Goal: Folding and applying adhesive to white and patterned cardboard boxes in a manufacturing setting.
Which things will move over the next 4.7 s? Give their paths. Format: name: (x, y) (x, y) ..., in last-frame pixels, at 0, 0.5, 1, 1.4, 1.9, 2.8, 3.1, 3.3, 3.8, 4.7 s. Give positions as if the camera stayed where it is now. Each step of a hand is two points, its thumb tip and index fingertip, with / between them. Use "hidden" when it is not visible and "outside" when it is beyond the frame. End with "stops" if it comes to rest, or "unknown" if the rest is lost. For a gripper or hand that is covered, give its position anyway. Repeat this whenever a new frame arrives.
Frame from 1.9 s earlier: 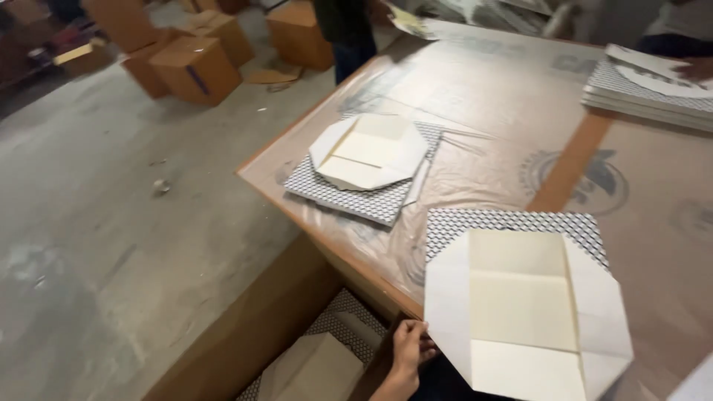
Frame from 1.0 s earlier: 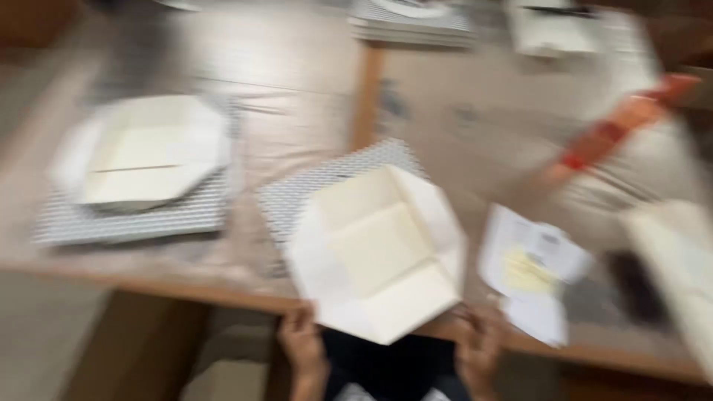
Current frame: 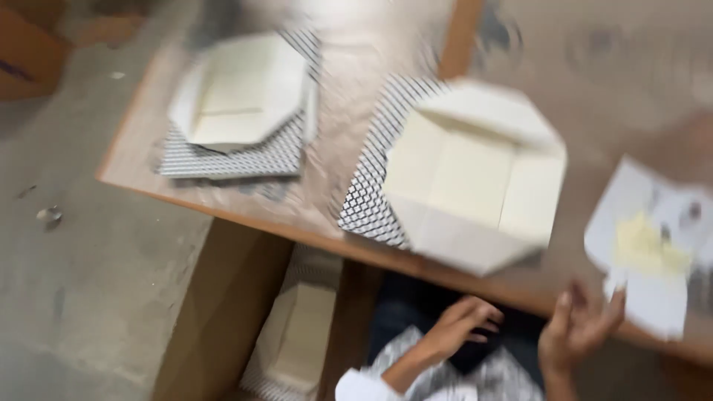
white and patterned folding cardboard box: (457, 175) (457, 133) (411, 148) (410, 151) (420, 155) (418, 183) (416, 189) (416, 190) (417, 190) (413, 206)
left hand: (485, 308)/(494, 312) (574, 180)/(554, 146) (480, 230)/(472, 209) (492, 226)/(485, 216) (500, 219)/(491, 222) (478, 272)/(470, 273) (477, 275)/(471, 275) stops
right hand: (565, 292)/(619, 287) (646, 294)/(674, 289) (629, 248)/(654, 232) (634, 257)/(646, 243) (587, 279)/(599, 251) (549, 213)/(556, 183) (547, 205)/(548, 179) (547, 204)/(549, 178) (554, 211)/(549, 190) (518, 266)/(521, 243)

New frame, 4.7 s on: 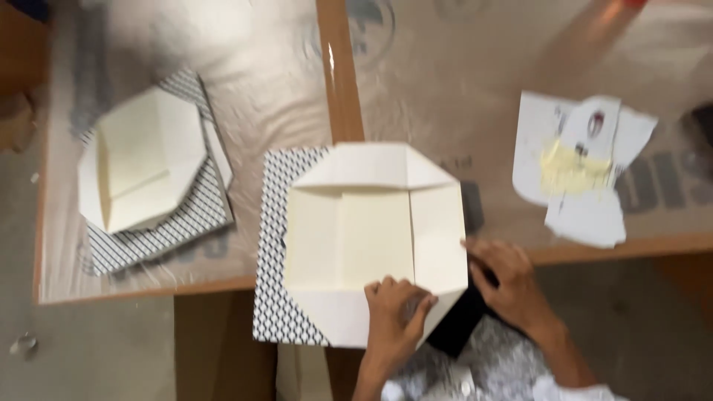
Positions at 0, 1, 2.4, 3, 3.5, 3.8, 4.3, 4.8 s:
white and patterned folding cardboard box: (361, 245) (361, 214) (368, 222) (360, 224) (359, 219) (363, 231) (349, 237) (369, 203)
left hand: (434, 299)/(430, 301) (433, 271)/(427, 274) (431, 289)/(429, 290) (422, 288)/(420, 291) (431, 285)/(427, 286) (426, 300)/(425, 295) (424, 285)/(422, 285) (425, 261)/(415, 241)
right hand: (473, 267)/(466, 244) (476, 277)/(466, 260) (478, 293)/(468, 276) (481, 187)/(461, 175) (484, 251)/(466, 233) (475, 205)/(463, 184) (475, 284)/(461, 263) (492, 263)/(518, 225)

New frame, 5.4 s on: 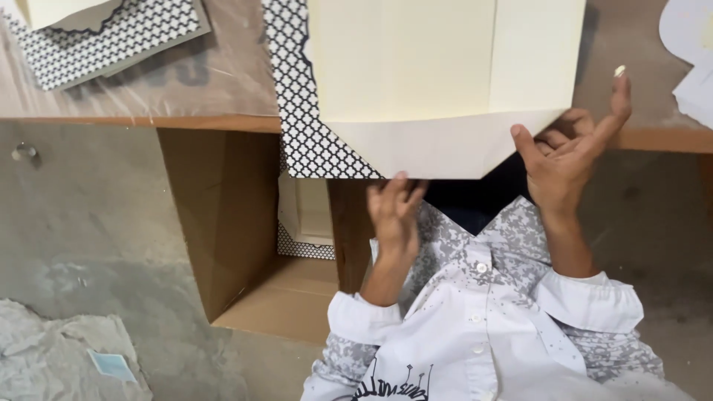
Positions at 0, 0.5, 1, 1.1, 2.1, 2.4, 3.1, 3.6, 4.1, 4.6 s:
white and patterned folding cardboard box: (423, 50) (416, 63) (432, 25) (431, 27) hidden hidden outside outside outside hidden
white and patterned folding cardboard box: (100, 22) (100, 22) (100, 22) (100, 22) (100, 22) (100, 22) (100, 22) (100, 22) (100, 22) (159, 91)
left hand: (395, 179)/(380, 177) (414, 154)/(416, 154) (409, 162)/(399, 146) (410, 167)/(404, 155) (371, 124)/(363, 108) (282, 170)/(264, 167) (360, 175)/(329, 154) (366, 152)/(335, 136) (238, 38)/(175, 44) (240, 83)/(200, 88)
right hand: (524, 140)/(614, 97) (565, 142)/(662, 109) (602, 153)/(684, 130) (604, 151)/(685, 132) (536, 140)/(593, 100) (453, 138)/(470, 66) (433, 135)/(432, 80) (435, 122)/(443, 66) (467, 95)/(480, 39) (601, 130)/(524, 77)

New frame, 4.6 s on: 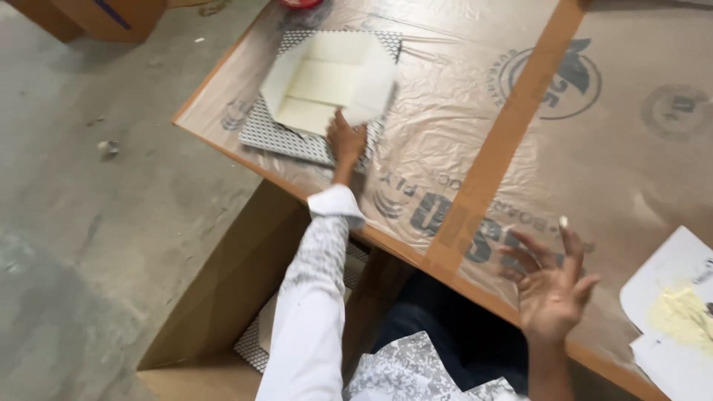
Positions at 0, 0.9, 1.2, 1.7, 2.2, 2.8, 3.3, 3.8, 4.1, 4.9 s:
white and patterned folding cardboard box: (326, 91) (520, 210) (495, 210) (494, 184) (535, 175) (533, 164) (530, 166) (532, 178) (535, 190) (531, 193)
left hand: (366, 123)/(340, 108) (413, 228)/(383, 212) (398, 242)/(394, 230) (453, 251)/(450, 237) (471, 263)/(478, 255) (492, 253)/(495, 254) (494, 253)/(497, 258) (493, 266)/(496, 263) (493, 283)/(496, 278) (492, 285)/(498, 288)
right hand: (598, 277)/(563, 224) (573, 289)/(629, 283) (568, 276)/(613, 255) (539, 284)/(581, 264) (555, 292)/(622, 303) (682, 323)/outside (692, 325)/(708, 319) (681, 331)/(685, 299) (630, 267)/(655, 244) (625, 271)/(640, 249)

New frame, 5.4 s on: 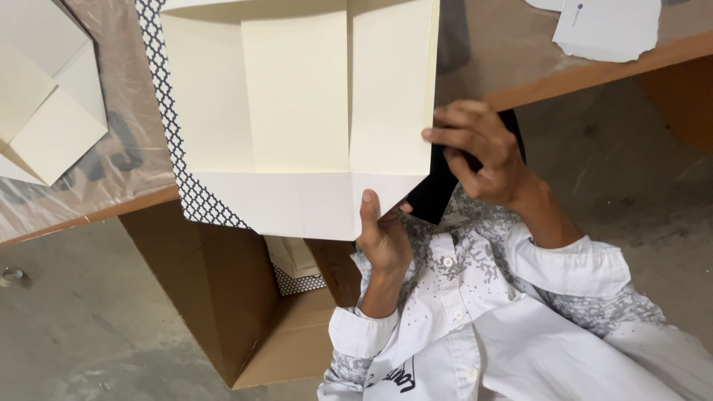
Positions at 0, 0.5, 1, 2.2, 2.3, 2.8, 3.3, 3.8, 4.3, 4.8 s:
white and patterned folding cardboard box: (290, 98) (288, 95) (287, 103) (283, 105) (280, 104) (289, 92) (284, 74) (290, 67) (297, 82) (298, 87)
left hand: (366, 195)/(379, 184) (368, 191)/(379, 181) (364, 190)/(376, 182) (354, 187)/(367, 180) (351, 184)/(365, 177) (347, 201)/(355, 186) (460, 148)/(465, 124) (384, 157)/(392, 150) (404, 152)/(415, 150) (404, 155)/(416, 152)
right hand: (453, 144)/(430, 130) (449, 88)/(452, 35) (451, 62)/(431, 36) (449, 140)/(416, 130) (444, 170)/(422, 155) (429, 70)/(465, 7) (568, 49)/outside (574, 16)/outside (510, 89)/(500, 52) (471, 87)/(464, 52)

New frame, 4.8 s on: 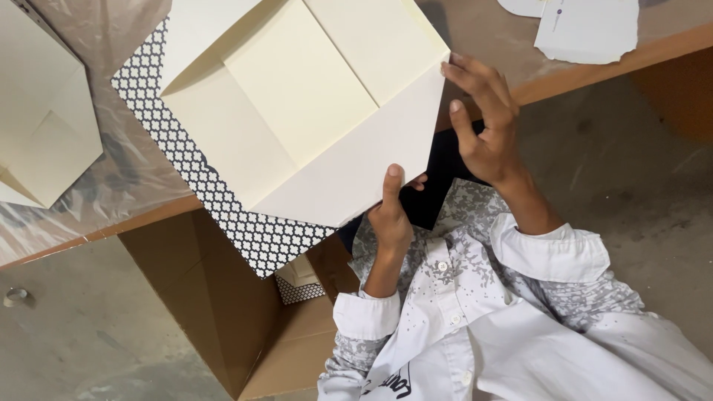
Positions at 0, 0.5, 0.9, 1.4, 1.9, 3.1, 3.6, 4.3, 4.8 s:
white and patterned folding cardboard box: (286, 108) (280, 103) (286, 104) (294, 105) (284, 140) (277, 137) (262, 112) (272, 65) (286, 66)
left hand: (395, 167)/(407, 163) (390, 166)/(401, 161) (394, 165)/(406, 160) (402, 172)/(415, 170) (394, 179)/(409, 174) (355, 188)/(368, 175) (357, 171)/(371, 162) (359, 132)/(331, 111) (355, 119)/(347, 125)
right hand: (455, 100)/(446, 67) (449, 151)/(426, 136) (445, 148)/(430, 146) (492, 78)/(471, 69) (456, 137)/(434, 114) (449, 121)/(479, 61) (427, 194)/(439, 152) (545, 43)/outside outside

